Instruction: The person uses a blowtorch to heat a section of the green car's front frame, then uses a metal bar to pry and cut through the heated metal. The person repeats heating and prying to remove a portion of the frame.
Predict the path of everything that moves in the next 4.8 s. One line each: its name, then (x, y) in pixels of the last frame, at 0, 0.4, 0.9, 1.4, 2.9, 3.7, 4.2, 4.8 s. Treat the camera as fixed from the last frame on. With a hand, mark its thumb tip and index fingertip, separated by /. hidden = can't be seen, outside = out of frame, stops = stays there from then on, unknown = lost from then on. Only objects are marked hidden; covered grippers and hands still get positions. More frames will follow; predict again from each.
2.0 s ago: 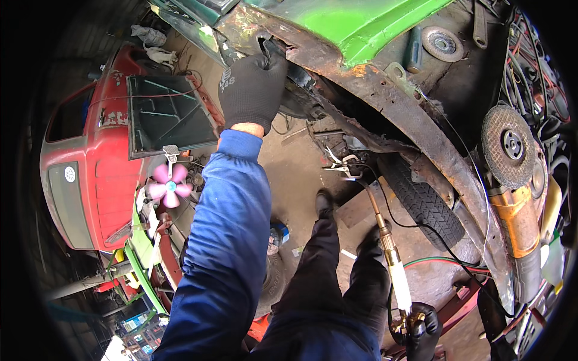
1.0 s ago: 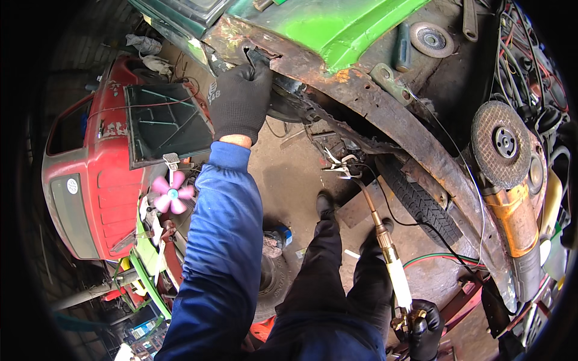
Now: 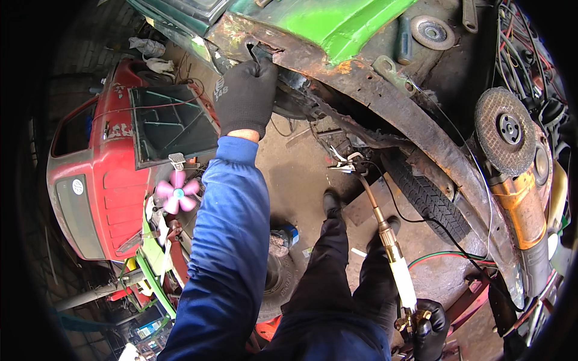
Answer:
brass gas blowtorch: (393, 248) (387, 231) (379, 183) (368, 159) (349, 142) stops
right hand: (423, 316)/(419, 302) (420, 319)/(418, 295) (405, 295)/(409, 269) (397, 268)/(402, 239) (390, 239)/(389, 216) stops

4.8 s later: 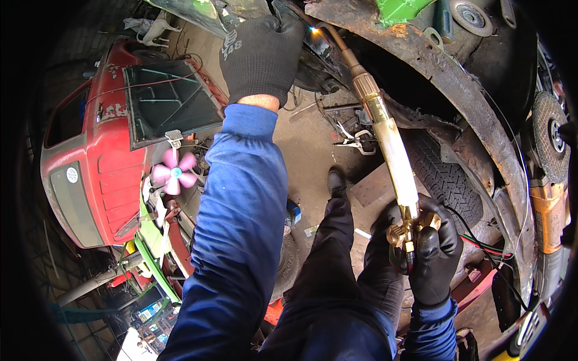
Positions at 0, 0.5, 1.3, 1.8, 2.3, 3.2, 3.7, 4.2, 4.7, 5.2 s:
brass gas blowtorch: (379, 117) (379, 118) (380, 118) (398, 138) (411, 159) (419, 170) (433, 169) (441, 167) (423, 165) (429, 166)
left hand: (294, 16)/(279, 38) (292, 17)/(279, 37) (289, 17)/(278, 35) (290, 19)/(279, 41) (284, 16)/(273, 39) (285, 14)/(271, 8) (285, 15)/(276, 8) (293, 25)/(281, 9) (293, 36)/(269, 20) (297, 24)/(275, 14)
right hand: (425, 234)/(418, 204) (427, 232)/(417, 204) (426, 233)/(418, 205) (419, 251)/(424, 222) (433, 269)/(431, 241) (438, 274)/(433, 251) (445, 276)/(442, 249) (443, 277)/(443, 247) (428, 274)/(427, 248) (437, 271)/(436, 246)

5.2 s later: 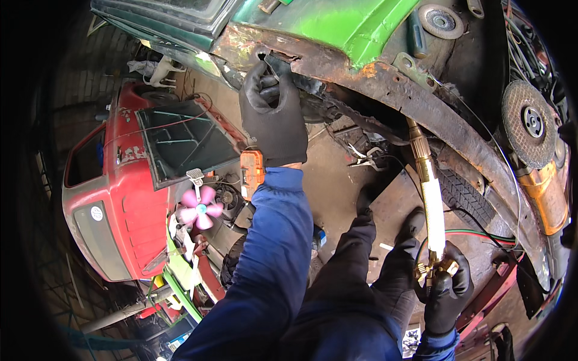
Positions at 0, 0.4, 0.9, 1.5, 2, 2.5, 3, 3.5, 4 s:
brass gas blowtorch: (427, 176) (428, 179) (427, 180) (423, 180) (405, 182) (397, 214) (392, 238) (378, 236) (331, 196)
left hand: (289, 72)/(268, 65) (287, 75)/(269, 64) (286, 76)/(268, 63) (286, 75)/(267, 66) (317, 142)/(314, 133) (369, 250)/(392, 226) (377, 269)/(402, 257) (364, 255)/(383, 242) (315, 202)/(335, 194)
right hand: (445, 271)/(446, 248) (445, 279)/(443, 252) (441, 276)/(437, 257) (437, 276)/(438, 252) (427, 278)/(424, 253) (388, 328)/(404, 297) (373, 354)/(393, 318) (370, 341)/(387, 315) (329, 314)/(359, 288)

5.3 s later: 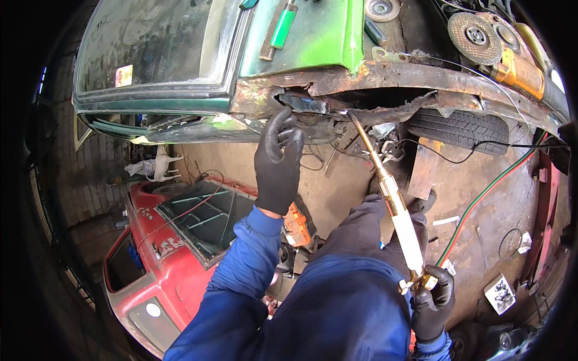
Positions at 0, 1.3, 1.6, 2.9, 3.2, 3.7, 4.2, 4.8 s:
brass gas blowtorch: (394, 200) (402, 212) (443, 235) (522, 182) (468, 201) (417, 229) (402, 232) (409, 170)
left hand: (298, 137)/(284, 114) (283, 133)/(274, 105) (164, 77)/(170, 52) (373, 242)/(371, 236) (383, 266)/(381, 263) (337, 248)/(338, 244) (336, 249)/(337, 248) (345, 178)/(343, 178)
right hand: (422, 292)/(427, 271) (420, 311)/(431, 290) (438, 353)/(450, 320) unknown

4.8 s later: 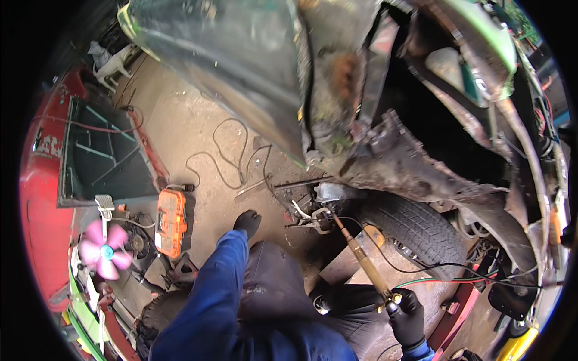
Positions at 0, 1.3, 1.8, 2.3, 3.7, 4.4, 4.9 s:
brass gas blowtorch: (360, 255) (349, 256) (354, 263) (373, 294) (406, 302) (441, 327) (426, 318)
flat metal bar: (252, 190) (256, 190) (258, 188) (232, 230) (232, 247) (245, 193) (229, 123)
left hand: (259, 216)/(256, 214) (275, 183)/(273, 182) (250, 185)/(250, 176) (228, 214)/(228, 213) (221, 245)/(227, 243) (188, 284)/(191, 258) (169, 193)/(175, 166)
right hand: (387, 304)/(392, 293) (358, 301)/(365, 292) (376, 305)/(378, 294) (404, 352)/(403, 338) outside/(438, 359) outside outside

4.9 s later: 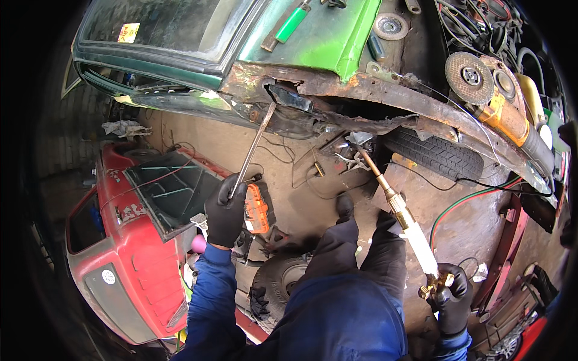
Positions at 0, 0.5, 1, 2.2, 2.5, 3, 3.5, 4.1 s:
brass gas blowtorch: (404, 217) (398, 216) (398, 209) (344, 178) (332, 178) (323, 179) (340, 177) (332, 182)
flat metal bar: (252, 150) (251, 140) (252, 140) (257, 134) (259, 134) (235, 168) (283, 148) (270, 151)
left hand: (243, 188)/(240, 177) (239, 173)/(236, 160) (237, 174)/(238, 158) (247, 172)/(247, 157) (246, 174)/(248, 164) (259, 207)/(259, 199) (311, 186)/(322, 181) (304, 171)/(316, 161)
right hand: (438, 289)/(439, 270) (431, 290)/(432, 271) (431, 286)/(432, 270) (373, 261)/(381, 241) (352, 265)/(361, 248) (352, 261)/(353, 243) (375, 254)/(366, 240) (381, 253)/(365, 244)

